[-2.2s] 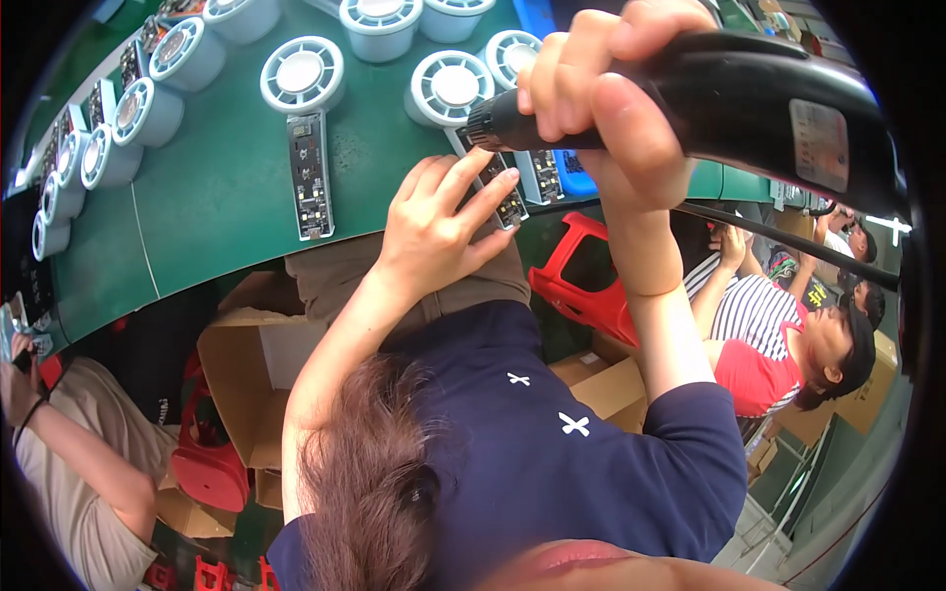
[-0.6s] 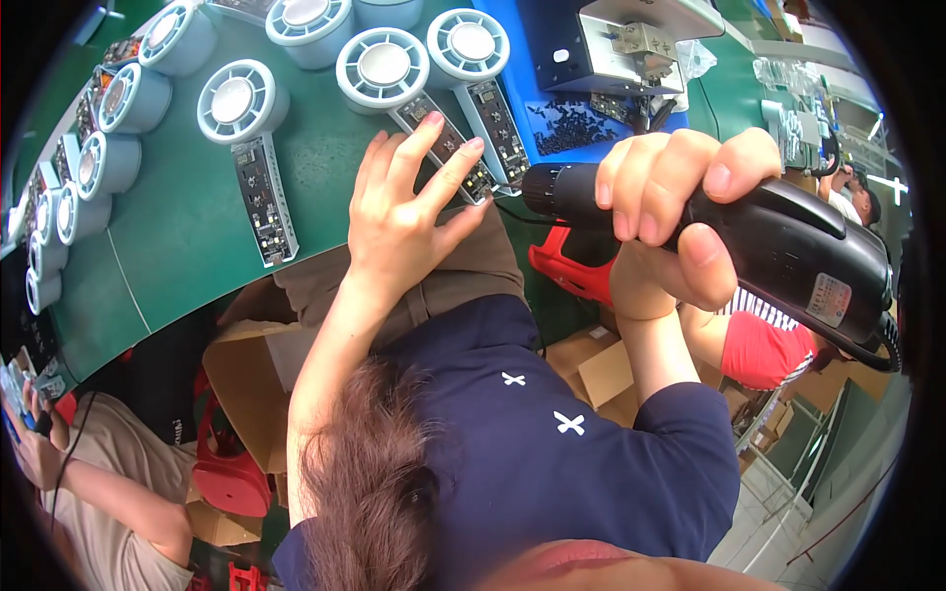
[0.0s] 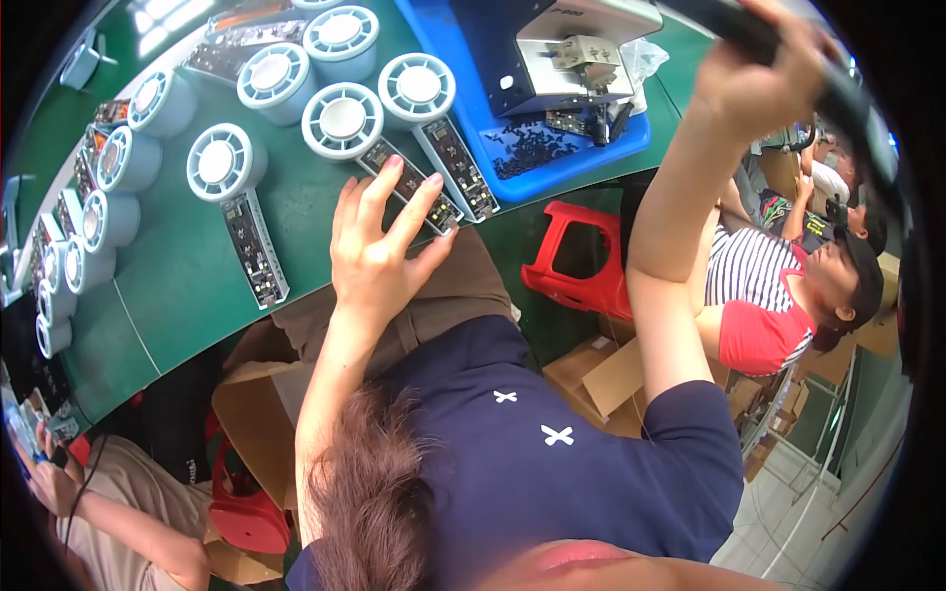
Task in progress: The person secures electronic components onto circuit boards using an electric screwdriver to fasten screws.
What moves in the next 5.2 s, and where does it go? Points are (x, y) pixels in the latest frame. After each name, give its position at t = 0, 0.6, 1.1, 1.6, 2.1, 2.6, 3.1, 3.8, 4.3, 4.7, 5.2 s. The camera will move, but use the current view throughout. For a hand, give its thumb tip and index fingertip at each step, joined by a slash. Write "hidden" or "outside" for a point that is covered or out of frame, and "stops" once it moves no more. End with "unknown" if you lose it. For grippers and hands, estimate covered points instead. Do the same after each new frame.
black electric screwdriver: (783, 52) (743, 98) (617, 231) (596, 233) (617, 235) (743, 98) (598, 266) (561, 327) (696, 351) (779, 328) (785, 341)
light blue handheld fan: (371, 149) (380, 147) (357, 162) (361, 163) (365, 165) (378, 164) (350, 171) (348, 176) (379, 185) (526, 210) (711, 101)
light blue handheld fan: (435, 123) (435, 123) (435, 123) (435, 123) (435, 123) (435, 123) (435, 123) (435, 123) (435, 123) (513, 193) (720, 118)
left hand: (438, 232)/(443, 181) (437, 226)/(443, 177) (420, 233)/(424, 185) unknown
right hand: (816, 76)/(813, 56) (760, 89)/(757, 55) (633, 264)/(643, 195) (574, 257)/(591, 199) (596, 237)/(610, 189) (742, 68)/(755, 58) (613, 280)/(622, 217) (488, 345)/(522, 297) (679, 364)/(716, 321) (799, 369)/(818, 345) (804, 369)/(818, 351)

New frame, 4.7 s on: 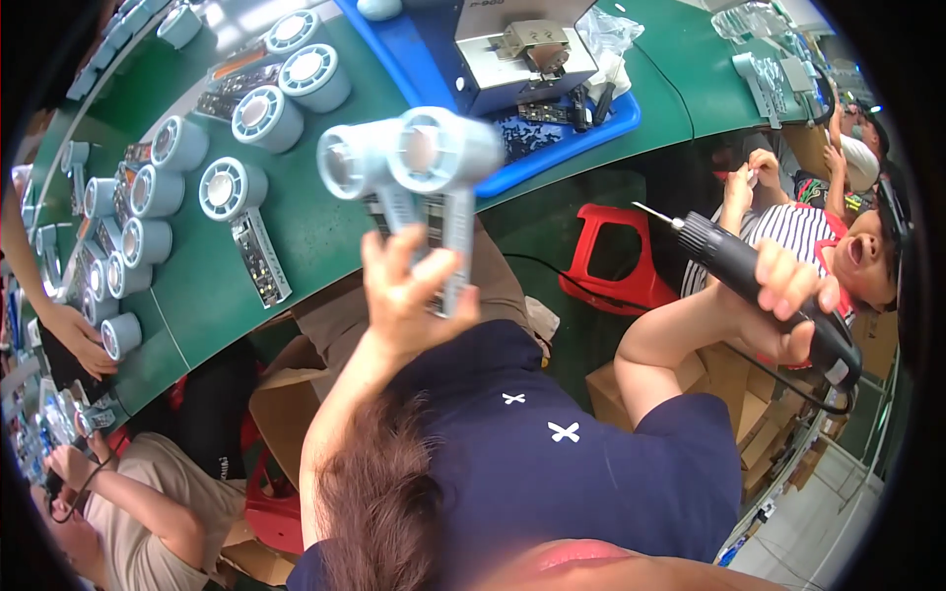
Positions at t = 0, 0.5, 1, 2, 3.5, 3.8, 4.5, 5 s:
black electric screwdriver: (769, 288) (796, 313) (712, 49) (532, 73) outside (630, 18) (382, 74) (316, 86)
light blue handheld fan: (377, 189) (672, 55) (643, 45) (520, 23) (520, 23) (520, 23) hidden hidden
light blue handheld fan: (448, 185) (695, 75) (672, 62) (547, 13) (547, 13) (547, 13) hidden hidden
light blue handheld fan: (244, 217) (244, 217) (244, 217) (395, 160) stops
left hand: (465, 275)/(469, 242) (678, 120)/(687, 105) (416, 213)/(423, 177) (406, 248)/(395, 203) (418, 234)/(405, 191) (421, 230)/(408, 187) (410, 226)/(393, 183) (405, 227)/(385, 186)
right hand: (805, 342)/(826, 305) (824, 347)/(840, 321) (707, 34)/(719, 16) (574, 46)/outside outside outside (421, 48)/(355, 7) (354, 73)/(291, 44)

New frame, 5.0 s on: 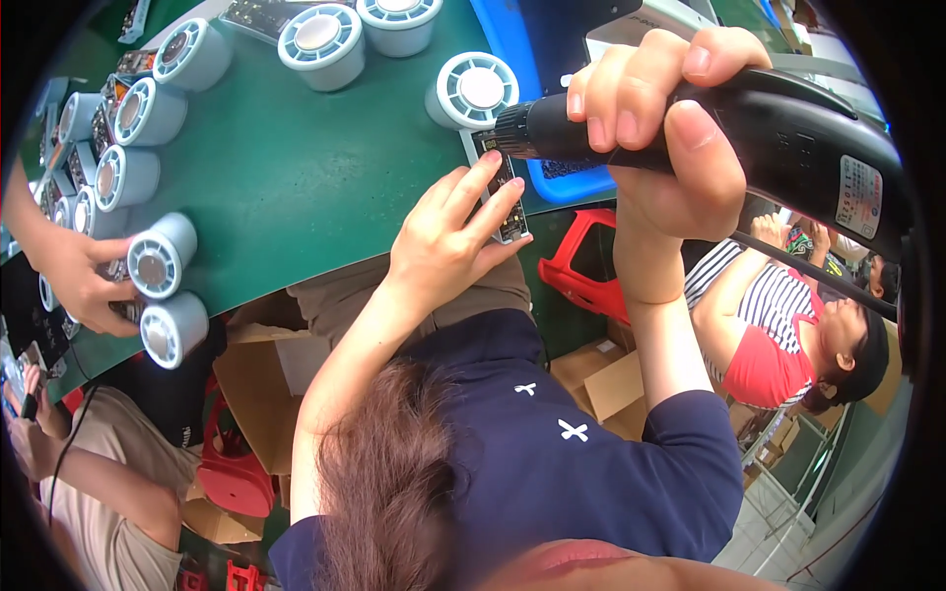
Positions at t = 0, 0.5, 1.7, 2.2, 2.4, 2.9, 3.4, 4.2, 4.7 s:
black electric screwdriver: (709, 130) (733, 138) (811, 199) (790, 225) (752, 251) (742, 252) (732, 261) (809, 193) (805, 171)
light blue handheld fan: (483, 130) (492, 133) (510, 107) (512, 110) (497, 108) stops
left hand: (511, 229)/(519, 184) (516, 235)/(525, 188) (534, 208)/(556, 161) (533, 207)/(557, 160) (524, 204)/(547, 157) stops
right hand: (757, 168)/(778, 108) (776, 149)/(792, 96) (821, 190)/(839, 168) (815, 237)/(835, 204) (754, 267)/(775, 227) (725, 261)/(742, 225) (691, 271)/(717, 234) (813, 184)/(826, 171) (809, 160)/(823, 134)

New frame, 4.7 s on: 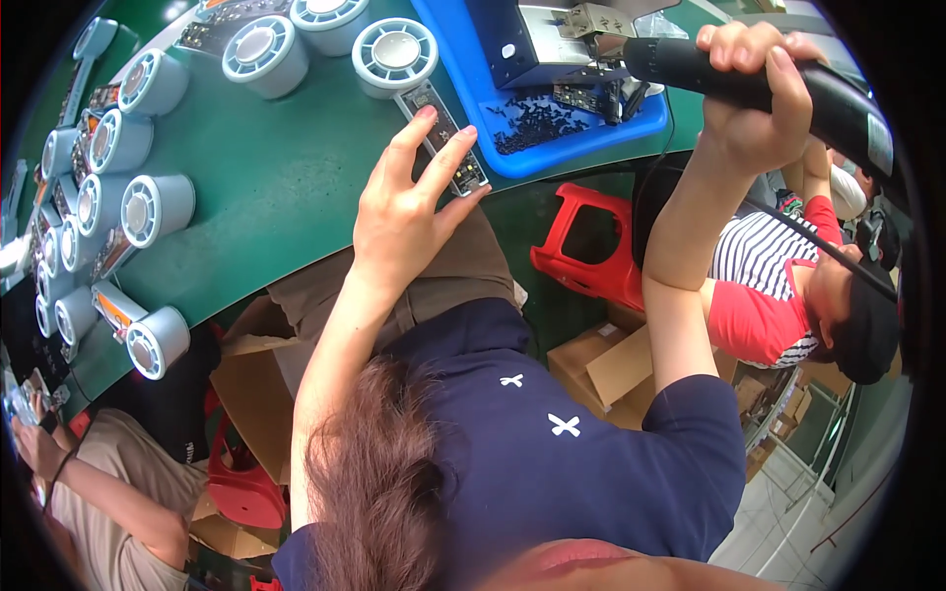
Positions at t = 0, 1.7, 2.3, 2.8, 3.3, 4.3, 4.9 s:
black electric screwdriver: (769, 86) (631, 228) (521, 351) (746, 383) (764, 390) (672, 269) (681, 257)
light blue handheld fan: (140, 329) (140, 329) (140, 329) (140, 329) (224, 253) (357, 141) (363, 146)
right hand: (771, 74)/(778, 36) (576, 264)/(607, 181) (448, 383)/(493, 316) (802, 441)/(862, 394) (799, 453)/(852, 419) (645, 286)/(680, 178) (654, 277)/(679, 178)

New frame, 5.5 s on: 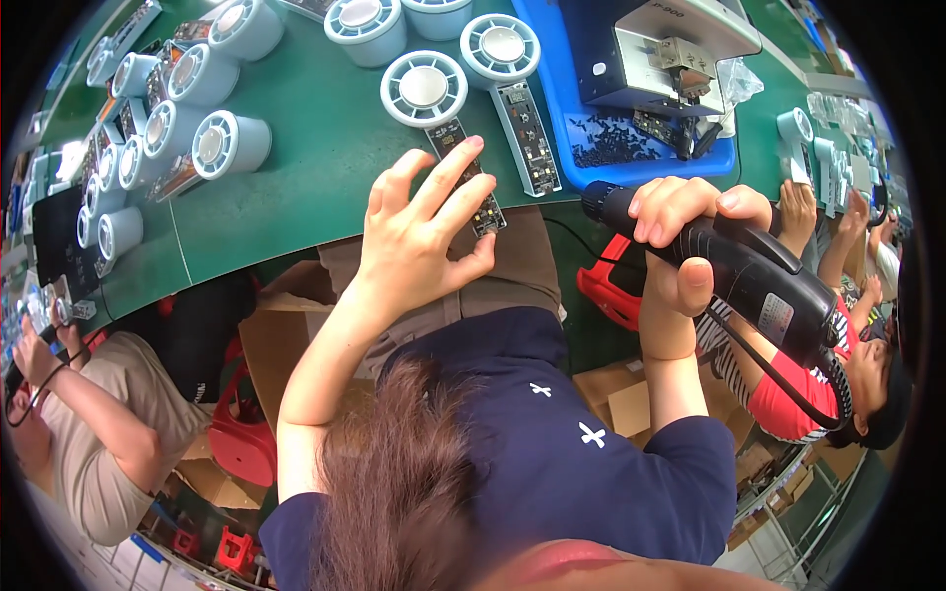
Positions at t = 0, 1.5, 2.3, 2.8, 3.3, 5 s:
black electric screwdriver: (721, 259) (720, 222) (683, 168) (721, 219) (684, 210) (691, 175)
left hand: (478, 230)/(489, 180) (528, 218)/(527, 159) (527, 188)/(523, 139) (510, 197)/(513, 150) (504, 206)/(502, 151) (518, 200)/(508, 151)
right hand: (690, 275)/(723, 204) (751, 228)/(751, 189) (724, 180)/(714, 137) (778, 237)/(776, 184) (721, 255)/(725, 191) (727, 217)/(731, 164)

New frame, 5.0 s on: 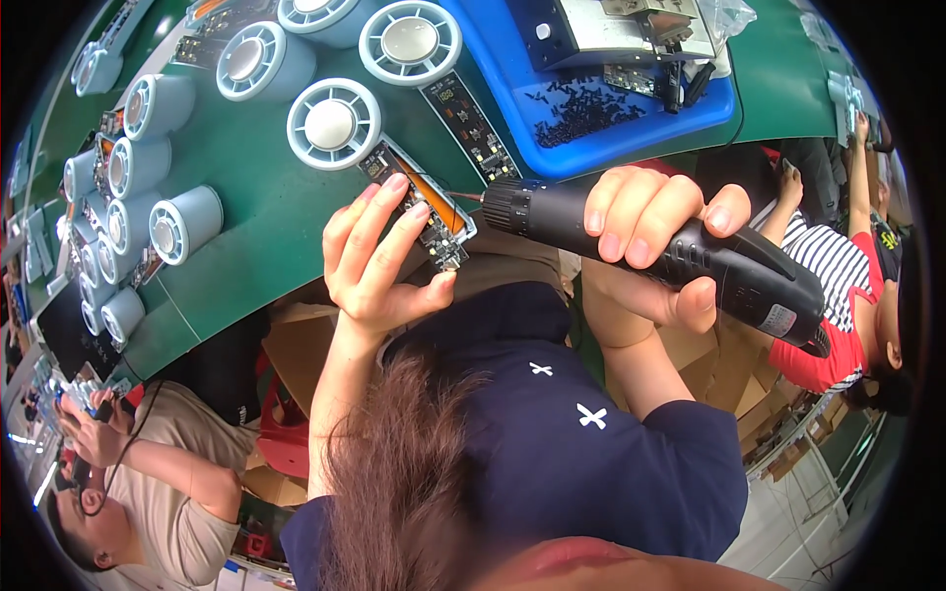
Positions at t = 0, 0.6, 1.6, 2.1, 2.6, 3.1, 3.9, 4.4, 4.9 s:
black electric screwdriver: (658, 248) (656, 262) (516, 282) (490, 323) (490, 282) (494, 272) (502, 275) (472, 293) (451, 294)
light blue handheld fan: (370, 155) (370, 160) (316, 234) (300, 248) (307, 225) stops
left hand: (455, 258)/(429, 207) (457, 261)/(427, 214) (416, 301)/(376, 280) (374, 268)/(354, 264) (332, 239)/(322, 237) (303, 239)/(299, 240) (308, 233)/(306, 228) (328, 236)/(313, 233) (372, 299)/(339, 278)
right hand: (702, 319)/(725, 223) (702, 343)/(740, 260) (460, 349)/(422, 301) (464, 364)/(424, 333) (455, 332)/(424, 285) (453, 310)/(429, 282) (457, 318)/(433, 278) (432, 328)/(405, 297) (417, 333)/(387, 306)

